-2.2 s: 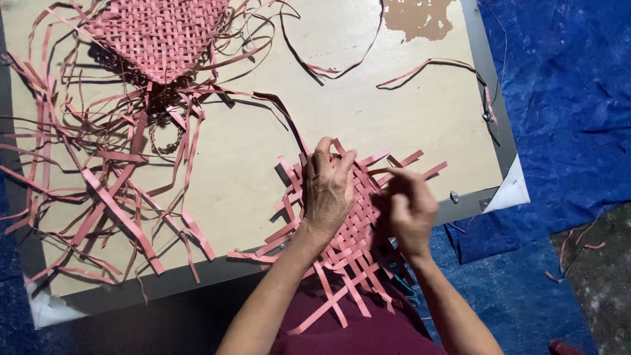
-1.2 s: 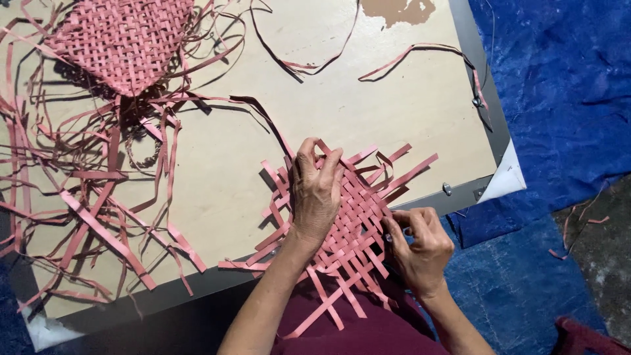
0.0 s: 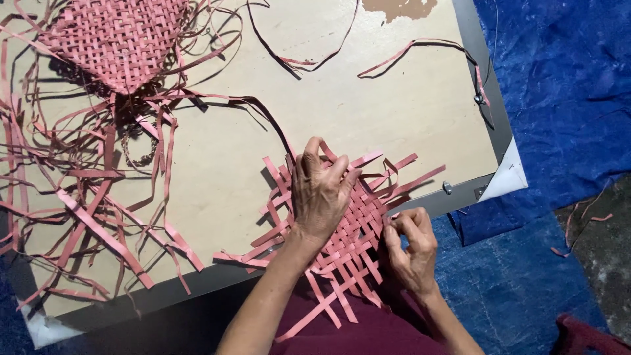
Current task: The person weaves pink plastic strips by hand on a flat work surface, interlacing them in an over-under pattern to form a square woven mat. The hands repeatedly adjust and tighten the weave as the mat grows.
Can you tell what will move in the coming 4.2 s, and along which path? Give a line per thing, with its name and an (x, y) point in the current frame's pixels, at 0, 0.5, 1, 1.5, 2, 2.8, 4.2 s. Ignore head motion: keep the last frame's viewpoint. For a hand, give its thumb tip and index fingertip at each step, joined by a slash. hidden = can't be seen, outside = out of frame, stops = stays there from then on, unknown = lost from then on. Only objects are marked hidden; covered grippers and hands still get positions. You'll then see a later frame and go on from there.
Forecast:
small pink woven mat with loose ends: (340, 217) (340, 219) (331, 219) (324, 218) (321, 214) (311, 203) (310, 180)
left hand: (355, 170)/(341, 166) (348, 170)/(336, 161) (306, 173)/(304, 142) (278, 202)/(281, 199) (277, 208)/(288, 187) (270, 191)/(269, 173) (270, 234)/(262, 233)
right hand: (392, 226)/(393, 235) (391, 228)/(394, 218) (342, 179)/(326, 169) (339, 181)/(320, 166) (337, 181)/(320, 169) (340, 163)/(321, 151) (322, 136)/(312, 124)

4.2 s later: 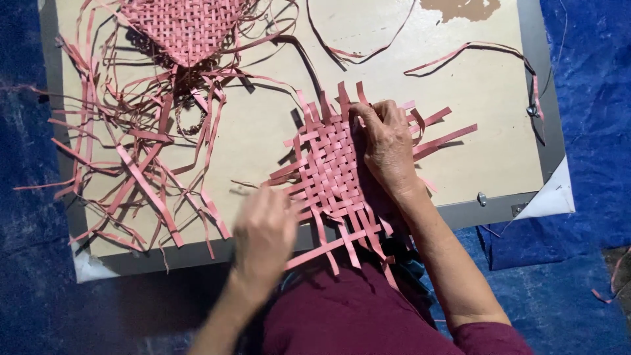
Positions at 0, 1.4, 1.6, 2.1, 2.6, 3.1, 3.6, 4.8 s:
left hand: (297, 210)/(290, 208) (334, 132)/(338, 111) (335, 133)/(338, 112) (304, 159)/(297, 125) (310, 175)/(307, 136) (322, 203)/(309, 146) (317, 211)/(308, 154) (338, 227)/(340, 208)

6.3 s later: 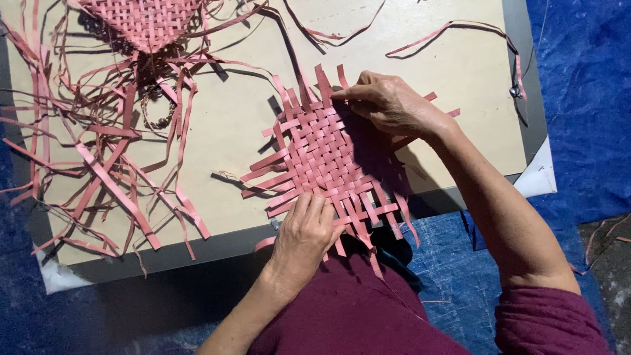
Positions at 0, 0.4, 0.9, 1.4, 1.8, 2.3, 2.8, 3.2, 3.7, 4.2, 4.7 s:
small pink woven mat with loose ends: (331, 153) (330, 154) (332, 153) (336, 151) (339, 149) (339, 151) (336, 154) (348, 153) (337, 168) stops
left hand: (341, 228)/(327, 214) (311, 211)/(327, 207) (332, 211)/(328, 199) (339, 192)/(330, 104) (343, 197)/(324, 100) (344, 185)/(327, 102) (352, 133)/(351, 90) (368, 150)/(366, 106) (354, 165)/(352, 122) stops
right hand: (357, 105)/(340, 97) (356, 104)/(337, 99) (346, 140)/(344, 108) (346, 137)/(344, 102) (350, 135)/(342, 100) (347, 135)/(343, 98) (356, 134)/(351, 112) (483, 159)/(487, 148) (420, 227)/(422, 220) (406, 224)/(421, 195) (410, 209)/(404, 201)

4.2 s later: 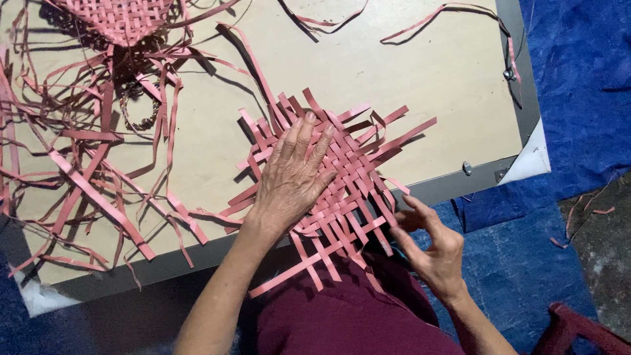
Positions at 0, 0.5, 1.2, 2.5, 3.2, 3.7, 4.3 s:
small pink woven mat with loose ends: (319, 173) (318, 172) (317, 172) (311, 171) (305, 188) (305, 188) (298, 184)
pink plastic strip with a kinked end: (319, 256) (319, 256) (314, 243) (359, 294) (358, 293) (153, 174) (226, 103)
left hand: (335, 171)/(330, 128) (335, 172)/(330, 129) (331, 173)/(328, 129) (325, 161)/(325, 124) (301, 296)/(315, 295) (133, 195)/(143, 187) (218, 146)/(221, 139)
right hand: (393, 228)/(406, 198) (396, 213)/(389, 204) (390, 201)/(400, 207) (422, 234)/(428, 236) (436, 257)/(438, 255) (391, 220)/(391, 214) (334, 183)/(324, 170)

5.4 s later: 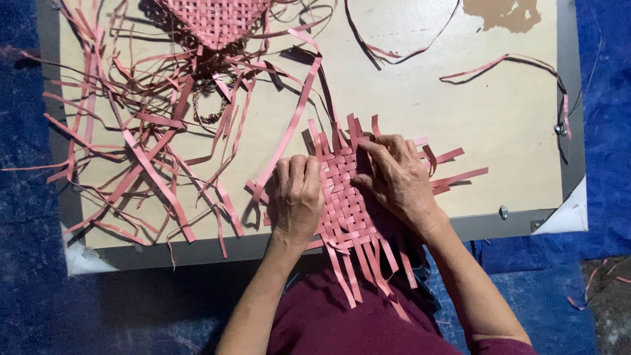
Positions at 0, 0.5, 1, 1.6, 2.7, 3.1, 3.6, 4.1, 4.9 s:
small pink woven mat with loose ends: (350, 195) (356, 196) (352, 200) (352, 199) (358, 195) (354, 197) (355, 198) (357, 193) (362, 190)
pink plastic strip with a kinked end: (292, 123) (284, 103) (272, 90) stops
left hand: (312, 166)/(312, 163) (257, 153)/(260, 130) (320, 160)/(316, 164) (326, 158)/(318, 172) (292, 153)/(287, 124) (313, 158)/(315, 136) (331, 159)/(340, 134) (320, 152)/(325, 134) (394, 208)/(378, 137)
right hand: (357, 179)/(358, 143) (358, 177)/(360, 141) (360, 182)/(373, 150) (360, 181)/(357, 150) (450, 168)/(450, 148) (401, 153)/(401, 138) (393, 147)/(390, 138) (422, 140)/(417, 136) (481, 164)/(491, 162)

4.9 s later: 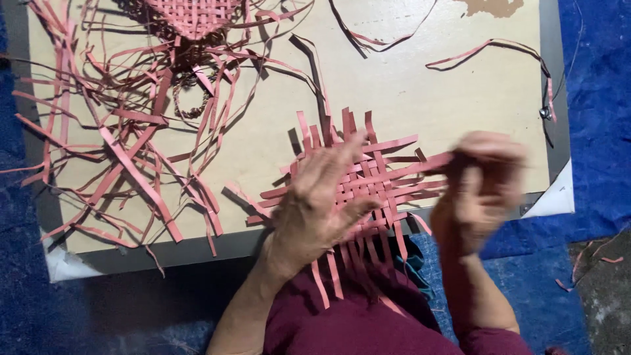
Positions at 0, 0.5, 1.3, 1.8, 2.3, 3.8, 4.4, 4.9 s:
long straight pink plastic strip: hidden hidden (203, 129) (141, 133) (212, 151) stops
left hand: (380, 207)/(362, 135) (250, 126)/(233, 109) (189, 135)/(192, 136) (21, 63)/(41, 60) (276, 141)/(270, 123) (333, 242)/(329, 237) (353, 184)/(319, 145) (353, 179)/(322, 146)
right hand: (467, 159)/(476, 157) (380, 152)/(379, 147) (365, 180)/(364, 164) (362, 181)/(369, 162) (445, 160)/(443, 148) (380, 231)/(377, 212) (362, 171)/(359, 132) (361, 169)/(358, 139)

